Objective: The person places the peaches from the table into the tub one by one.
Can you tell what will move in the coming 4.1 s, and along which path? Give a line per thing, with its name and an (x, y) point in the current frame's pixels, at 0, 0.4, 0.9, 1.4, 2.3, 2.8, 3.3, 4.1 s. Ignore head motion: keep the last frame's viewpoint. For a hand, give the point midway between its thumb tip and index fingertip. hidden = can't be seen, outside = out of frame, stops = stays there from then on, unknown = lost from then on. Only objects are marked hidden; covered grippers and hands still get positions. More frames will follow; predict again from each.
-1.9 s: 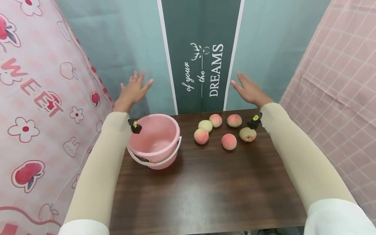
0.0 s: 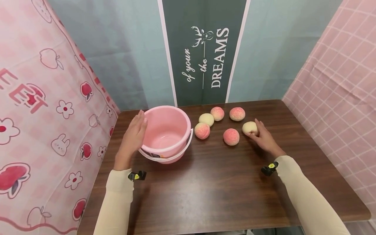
pink plastic bucket: (166, 134) (168, 133) (174, 130) (177, 127) stops
pale yellow peach with pink blush: (250, 129) (250, 129) (250, 129) (250, 128) (249, 129) (249, 129) (253, 123) (243, 112)
left hand: (147, 116) (149, 115) (156, 113) (160, 109) stops
right hand: (257, 125) (256, 127) (256, 127) (255, 126) (254, 127) (255, 127) (258, 122) (248, 110)

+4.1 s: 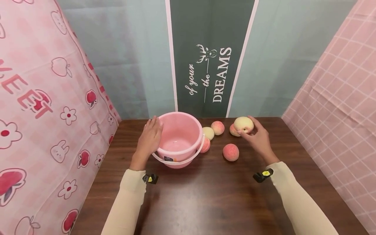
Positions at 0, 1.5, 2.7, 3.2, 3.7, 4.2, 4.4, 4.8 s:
pale yellow peach with pink blush: (244, 125) (210, 118) (192, 125) (186, 127) (185, 127) (186, 130) (185, 132) (175, 147)
right hand: (249, 124) (220, 117) (196, 125) (193, 128) (191, 129) (191, 130) (190, 131) (199, 125)

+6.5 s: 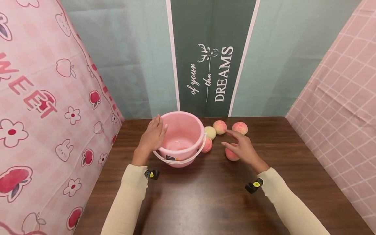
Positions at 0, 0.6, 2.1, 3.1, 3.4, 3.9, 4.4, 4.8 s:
rosy pink peach: (232, 153) (232, 153) (233, 151) (234, 151) (234, 151) (231, 147) (230, 145) (230, 142)
right hand: (228, 138) (233, 143) (236, 149) (236, 151) (235, 150) (234, 147) (233, 144) (233, 141)

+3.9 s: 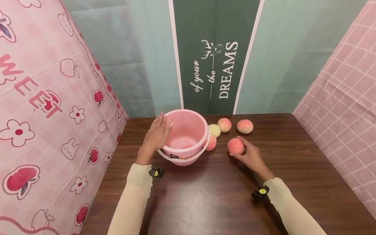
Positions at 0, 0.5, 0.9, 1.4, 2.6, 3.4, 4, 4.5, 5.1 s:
rosy pink peach: (236, 146) (235, 144) (235, 141) (233, 139) (230, 135) (228, 131) (225, 129) (222, 129) (217, 127)
right hand: (238, 146) (238, 143) (238, 139) (237, 138) (233, 134) (231, 131) (228, 129) (225, 128) (219, 126)

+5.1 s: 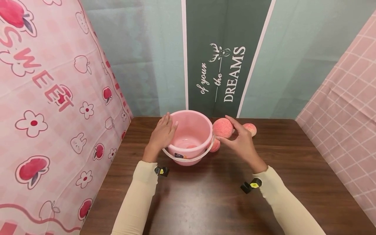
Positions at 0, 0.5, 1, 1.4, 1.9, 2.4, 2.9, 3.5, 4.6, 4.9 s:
rosy pink peach: (223, 129) (217, 128) (214, 127) (210, 126) (203, 127) (203, 127) (202, 128) (179, 139) stops
right hand: (225, 128) (221, 128) (218, 127) (214, 126) (209, 127) (208, 128) (206, 129) (205, 129) (214, 128) (216, 129)

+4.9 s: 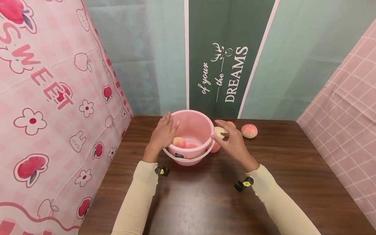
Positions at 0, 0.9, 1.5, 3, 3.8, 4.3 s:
right hand: (217, 130) (221, 132) (222, 132) (221, 141) (220, 142) (219, 143)

